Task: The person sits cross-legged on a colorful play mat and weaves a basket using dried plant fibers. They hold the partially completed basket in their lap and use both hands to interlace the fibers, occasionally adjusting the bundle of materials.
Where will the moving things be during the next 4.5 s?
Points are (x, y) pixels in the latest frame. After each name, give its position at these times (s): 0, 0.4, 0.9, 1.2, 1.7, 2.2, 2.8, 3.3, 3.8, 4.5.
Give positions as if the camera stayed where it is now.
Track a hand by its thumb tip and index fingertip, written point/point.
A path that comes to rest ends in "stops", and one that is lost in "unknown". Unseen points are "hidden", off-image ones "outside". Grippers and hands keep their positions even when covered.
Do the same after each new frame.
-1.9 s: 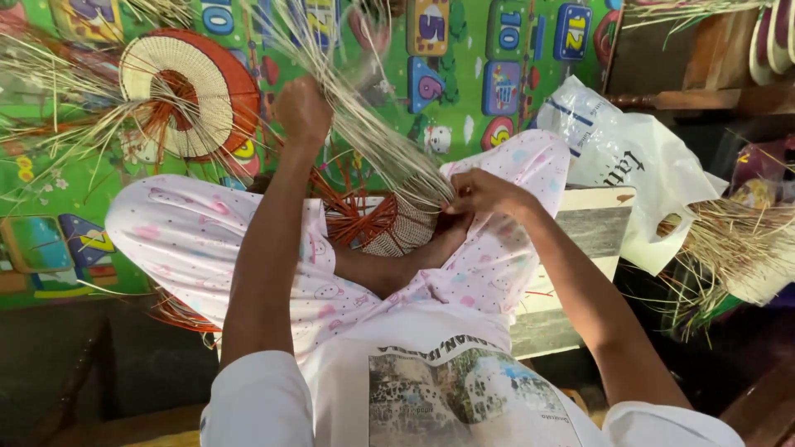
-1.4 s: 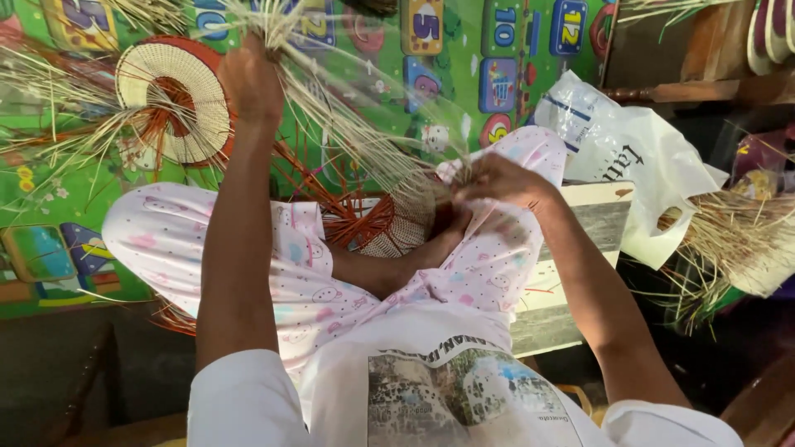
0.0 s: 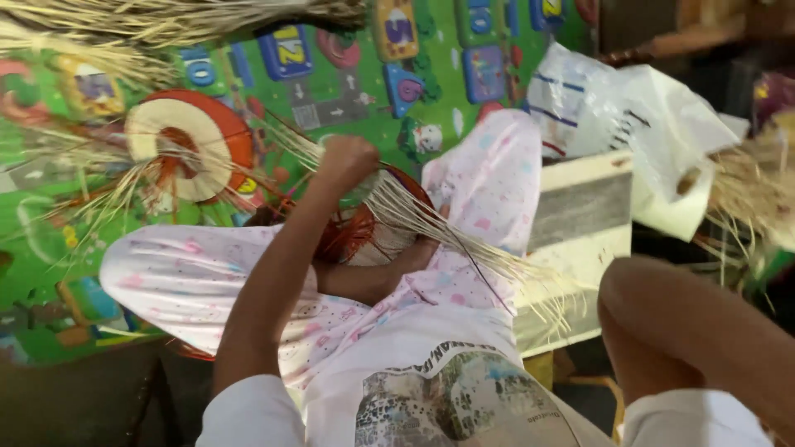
partly woven red and cream basket with loose fibers: (385, 223) (381, 217) (374, 215) (376, 217) (381, 220) (379, 217) (377, 217) (376, 219) (380, 226) (367, 233)
left hand: (377, 168)/(372, 168) (364, 157)/(362, 158) (377, 174)/(383, 167) (382, 172)/(385, 167) (389, 166)/(373, 162) (393, 153)/(358, 165) (387, 153)/(363, 166) (382, 161)/(375, 151) (349, 218)/(352, 234) (343, 210)/(343, 211)
right hand: (529, 48)/(504, 34) (380, 151)/(386, 163) (429, 125)/(434, 129) (384, 149)/(383, 154) (376, 139)/(383, 157) (372, 82)/(368, 87) (362, 89)/(358, 101) (377, 105)/(377, 115) (380, 166)/(382, 166) (356, 203)/(354, 206)

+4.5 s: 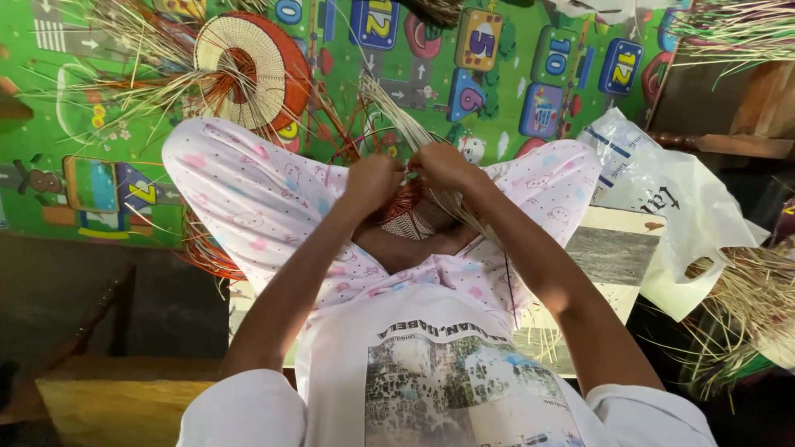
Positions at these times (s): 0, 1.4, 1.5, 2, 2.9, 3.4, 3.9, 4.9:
partly woven red and cream basket with loose fibers: (414, 202) (423, 204) (424, 204) (432, 202) (416, 193) stops
left hand: (400, 173)/(398, 174) (356, 201)/(351, 199) (336, 192)/(334, 187) (214, 247)/(219, 245) (406, 163)/(393, 172) (416, 162)/(413, 170) (417, 171)/(417, 167) (419, 169)/(416, 168)
right hand: (415, 170)/(409, 173) (393, 228)/(387, 213) (393, 229)/(388, 214) (396, 227)/(393, 214) (466, 168)/(456, 138) (471, 97)/(455, 84) (419, 163)/(438, 163) (428, 165)/(438, 158)

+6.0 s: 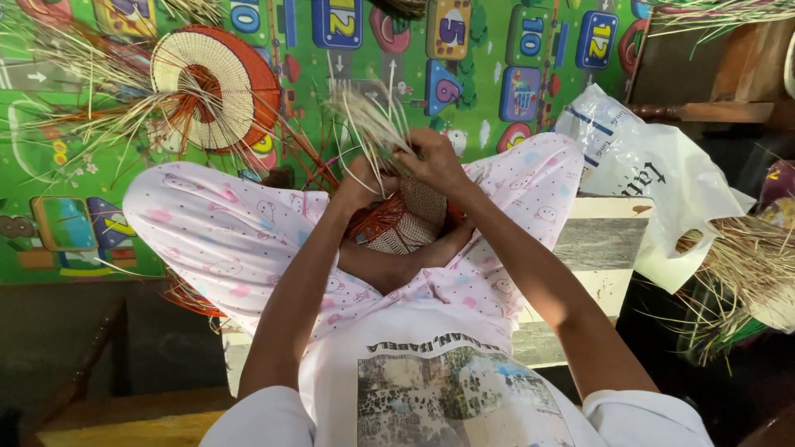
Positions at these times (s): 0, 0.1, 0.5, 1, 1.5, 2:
left hand: (411, 175)/(399, 181) (407, 174)/(396, 177) (411, 181)/(401, 171) (409, 185)/(403, 159) (401, 170)/(398, 161) (406, 180)/(403, 169)
right hand: (395, 166)/(405, 157) (406, 181)/(412, 173) (396, 161)/(409, 158) (414, 183)/(419, 173) (422, 175)/(434, 177) (418, 185)/(413, 169)

